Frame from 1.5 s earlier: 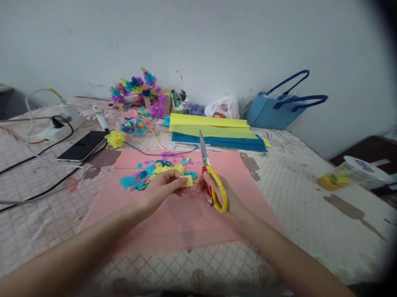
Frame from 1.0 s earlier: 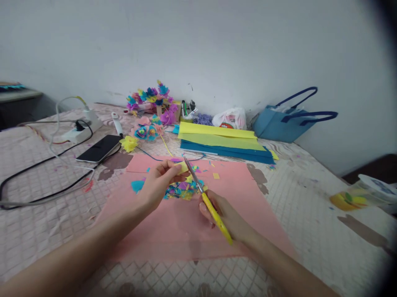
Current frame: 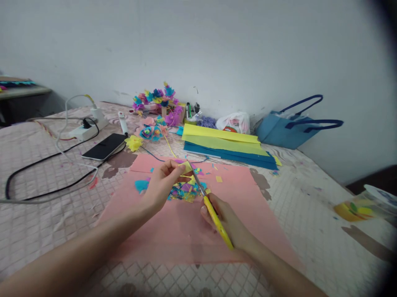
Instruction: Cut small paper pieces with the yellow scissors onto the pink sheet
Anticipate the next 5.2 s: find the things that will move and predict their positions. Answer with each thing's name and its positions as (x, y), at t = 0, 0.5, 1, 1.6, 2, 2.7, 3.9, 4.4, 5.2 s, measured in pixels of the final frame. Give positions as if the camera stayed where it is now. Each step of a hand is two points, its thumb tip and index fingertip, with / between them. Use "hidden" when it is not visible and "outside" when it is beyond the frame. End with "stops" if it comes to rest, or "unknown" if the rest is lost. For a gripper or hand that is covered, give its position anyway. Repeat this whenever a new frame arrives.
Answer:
yellow-handled scissors: (206, 198) (206, 198) (207, 197) (221, 182) (216, 185) (216, 185) (221, 183) stops
small folded yellow paper piece: (187, 167) (187, 167) (186, 166) (200, 196) (202, 203) (202, 200) stops
left hand: (186, 166)/(182, 173) (186, 165)/(182, 173) (186, 165)/(180, 171) (204, 192)/(199, 195) (208, 207)/(207, 200) (202, 202)/(203, 190) (207, 202)/(202, 202) (206, 200)/(201, 196) (209, 204)/(203, 197)
right hand: (197, 210)/(205, 211) (200, 214)/(206, 212) (200, 208)/(206, 211) (210, 192)/(213, 197) (204, 203)/(211, 198) (204, 200)/(210, 195) (209, 201)/(215, 196) (204, 201)/(211, 195) (206, 199)/(212, 193)

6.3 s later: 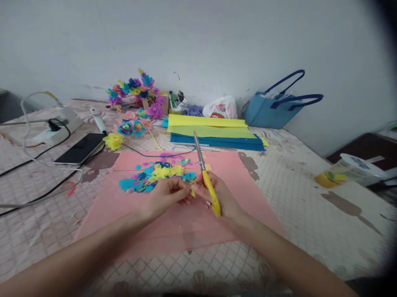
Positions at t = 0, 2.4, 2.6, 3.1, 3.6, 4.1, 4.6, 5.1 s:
yellow-handled scissors: (205, 172) hidden (194, 185) (192, 189) stops
small folded yellow paper piece: (192, 192) (178, 169) (170, 162) (165, 158) stops
left hand: (195, 190)/(189, 195) (180, 170)/(177, 173) (174, 164)/(170, 167) (170, 159)/(164, 164) stops

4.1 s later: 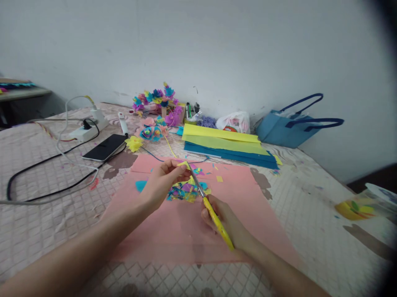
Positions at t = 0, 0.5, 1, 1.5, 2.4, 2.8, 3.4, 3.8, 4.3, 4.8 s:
yellow-handled scissors: (205, 199) (205, 199) (205, 199) (205, 199) (215, 188) (224, 182) (221, 183) (220, 183) (220, 184) (207, 197)
small folded yellow paper piece: (185, 165) (185, 165) (185, 165) (186, 167) (197, 185) (201, 198) (204, 203) (203, 203) (200, 188) (189, 168)
left hand: (189, 166)/(184, 171) (188, 166)/(184, 171) (190, 168)/(184, 171) (190, 169)/(185, 172) (201, 186)/(194, 188) (207, 201)/(200, 203) (208, 203)/(202, 206) (209, 203)/(202, 206) (202, 187)/(196, 191) (188, 167)/(186, 173)
right hand: (197, 215)/(207, 213) (203, 202)/(210, 210) (198, 212)/(205, 214) (197, 211)/(207, 213) (215, 190)/(208, 204) (207, 198)/(213, 196) (207, 200)/(213, 198) (205, 198)/(211, 198) (215, 188)/(211, 201) (197, 206)/(207, 211)

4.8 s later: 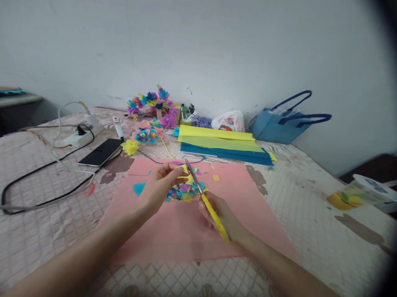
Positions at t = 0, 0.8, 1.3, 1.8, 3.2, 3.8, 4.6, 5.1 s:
yellow-handled scissors: (203, 196) (202, 197) (202, 197) (202, 196) (215, 181) stops
small folded yellow paper piece: (184, 168) (182, 167) (182, 167) (182, 167) (200, 204) (200, 204) (201, 196) (201, 201)
left hand: (184, 167)/(182, 173) (183, 166)/(180, 172) (183, 166)/(181, 172) (183, 166)/(180, 172) (204, 203)/(197, 206) (203, 204)/(198, 204) (201, 196)/(196, 193) (197, 199)/(200, 200)
right hand: (194, 204)/(204, 209) (192, 209)/(202, 209) (194, 210)/(202, 210) (193, 210)/(202, 210) (203, 200)/(208, 198) (203, 202)/(208, 199) (206, 197)/(212, 194) (206, 196)/(211, 194)

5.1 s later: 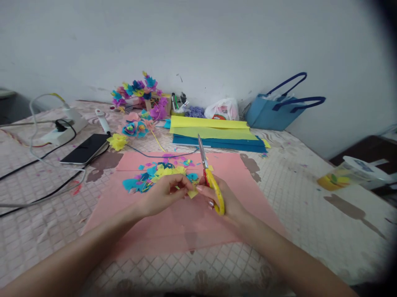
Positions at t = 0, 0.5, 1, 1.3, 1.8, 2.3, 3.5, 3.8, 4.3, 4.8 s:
left hand: (188, 192)/(192, 192) (194, 193)/(190, 193) (196, 196)/(191, 195) (196, 197)/(190, 196) (196, 198)/(188, 193) (196, 198)/(189, 191) (198, 197)/(193, 200) (197, 199)/(193, 204) (198, 203)/(196, 206) (197, 208)/(194, 205)
right hand: (197, 187)/(203, 185) (195, 190)/(201, 187) (194, 193)/(200, 188) (194, 194)/(200, 189) (193, 194)/(199, 189) (193, 192)/(199, 189) (192, 192)/(201, 186) (192, 193)/(200, 185) (191, 193)/(199, 187) (193, 190)/(201, 185)

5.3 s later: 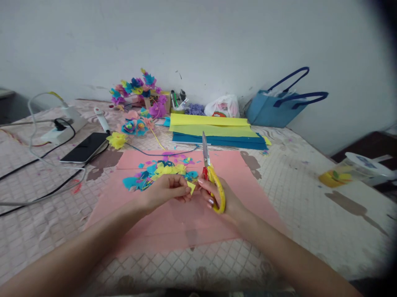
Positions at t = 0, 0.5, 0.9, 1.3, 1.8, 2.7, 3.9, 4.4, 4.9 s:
yellow-handled scissors: (208, 169) (204, 173) (206, 172) (202, 179) (197, 191) (197, 191) (196, 192) (198, 186) (206, 176)
small folded yellow paper piece: (191, 187) (190, 194) (191, 192) (183, 183) (172, 171) (171, 172) (170, 173) (173, 176) (187, 196)
left hand: (195, 190)/(189, 193) (195, 188)/(189, 192) (195, 187)/(190, 192) (186, 181)/(181, 185) (174, 172)/(169, 173) (173, 172)/(169, 174) (171, 173)/(167, 174) (175, 177)/(171, 178) (190, 197)/(188, 201)
right hand: (197, 179)/(202, 183) (191, 192)/(199, 185) (192, 189)/(201, 184) (195, 189)/(202, 194) (194, 204)/(202, 203) (193, 204)/(202, 205) (195, 206)/(204, 206) (193, 197)/(199, 200) (193, 197)/(197, 191)

